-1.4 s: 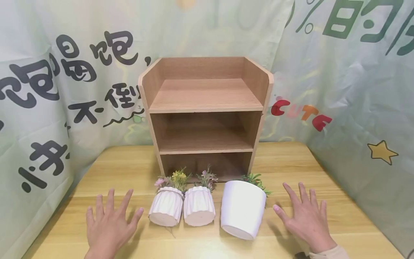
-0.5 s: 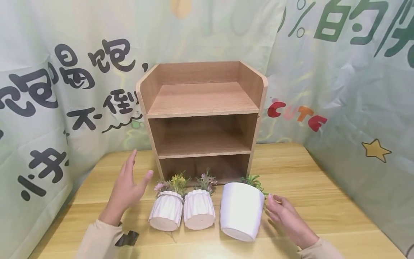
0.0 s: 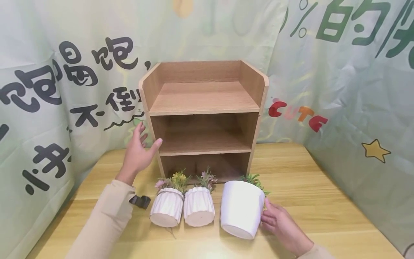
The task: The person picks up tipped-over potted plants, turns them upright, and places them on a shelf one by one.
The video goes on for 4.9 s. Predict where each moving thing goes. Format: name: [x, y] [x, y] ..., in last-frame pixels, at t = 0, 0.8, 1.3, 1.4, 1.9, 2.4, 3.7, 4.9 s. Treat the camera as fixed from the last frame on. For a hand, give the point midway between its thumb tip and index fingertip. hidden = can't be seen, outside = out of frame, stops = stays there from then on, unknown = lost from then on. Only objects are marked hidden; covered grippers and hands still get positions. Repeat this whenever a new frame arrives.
large white pot with red flowers: [243, 207] [242, 207] [243, 204] [243, 205] [246, 206] [249, 203] [255, 187] [256, 169]
left hand: [153, 130] [161, 117] [159, 121] stops
right hand: [270, 205] [254, 200] [256, 196] [256, 196] [261, 197] [266, 195] [275, 180] [275, 163]

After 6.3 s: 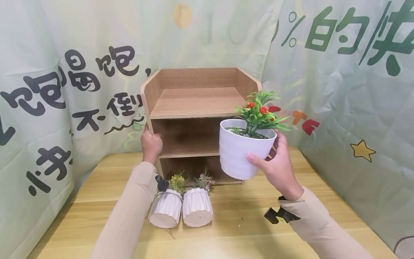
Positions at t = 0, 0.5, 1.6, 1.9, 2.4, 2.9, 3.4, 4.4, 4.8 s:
large white pot with red flowers: [246, 147] [244, 141] [244, 117] [243, 112] [242, 102] [240, 95] [240, 92] [236, 88] [236, 88]
right hand: [263, 140] [263, 134] [260, 114] [260, 109] [258, 99] [256, 92] [256, 88] [247, 84] [245, 85]

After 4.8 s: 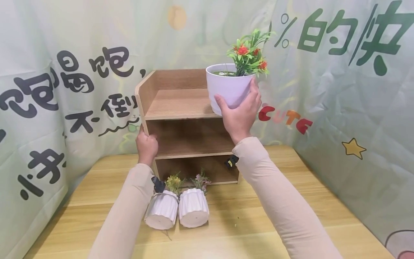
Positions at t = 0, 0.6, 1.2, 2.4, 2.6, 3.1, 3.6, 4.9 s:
right hand: [239, 85] [232, 87] [228, 90] [229, 101] [230, 105] [229, 127] [222, 143] [202, 190]

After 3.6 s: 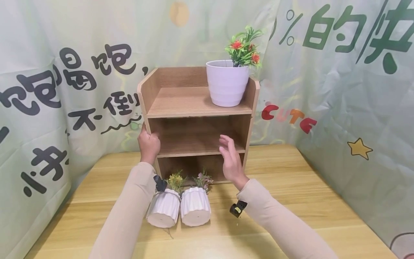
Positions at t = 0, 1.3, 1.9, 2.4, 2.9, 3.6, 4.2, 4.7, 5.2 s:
small ribbed white pot with pink flowers: [195, 205] [195, 205] [195, 206] [196, 205] [196, 204] [196, 199] [195, 195] [194, 189] [193, 179]
right hand: [224, 142] [204, 189] [198, 199] [195, 204] [196, 203] [196, 197] [198, 191] [199, 184] [197, 175]

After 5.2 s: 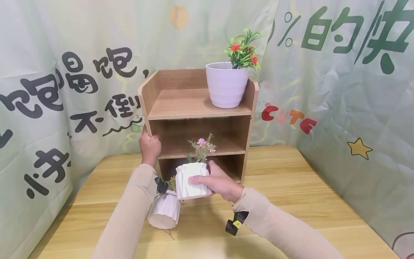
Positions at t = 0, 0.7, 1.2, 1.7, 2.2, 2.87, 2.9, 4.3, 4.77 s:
small ribbed white pot with pink flowers: [193, 180] [192, 163] [193, 152] [194, 143] [194, 135] [193, 121] [193, 120] [191, 100] [187, 99]
right hand: [198, 176] [205, 153] [201, 145] [201, 136] [201, 129] [200, 118] [200, 117] [194, 96] [191, 93]

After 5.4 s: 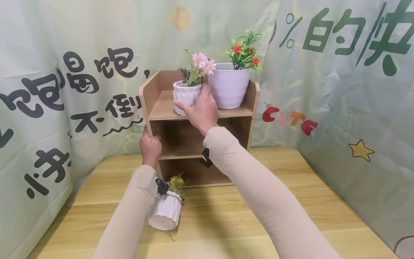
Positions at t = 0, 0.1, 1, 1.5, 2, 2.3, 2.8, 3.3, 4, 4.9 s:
small ribbed white pot with pink flowers: [187, 97] [187, 97] [188, 94] [190, 92] [191, 93] stops
right hand: [192, 93] [192, 93] [194, 87] [195, 85] [195, 87] [194, 88] [196, 88] [195, 93] [201, 100] [243, 106]

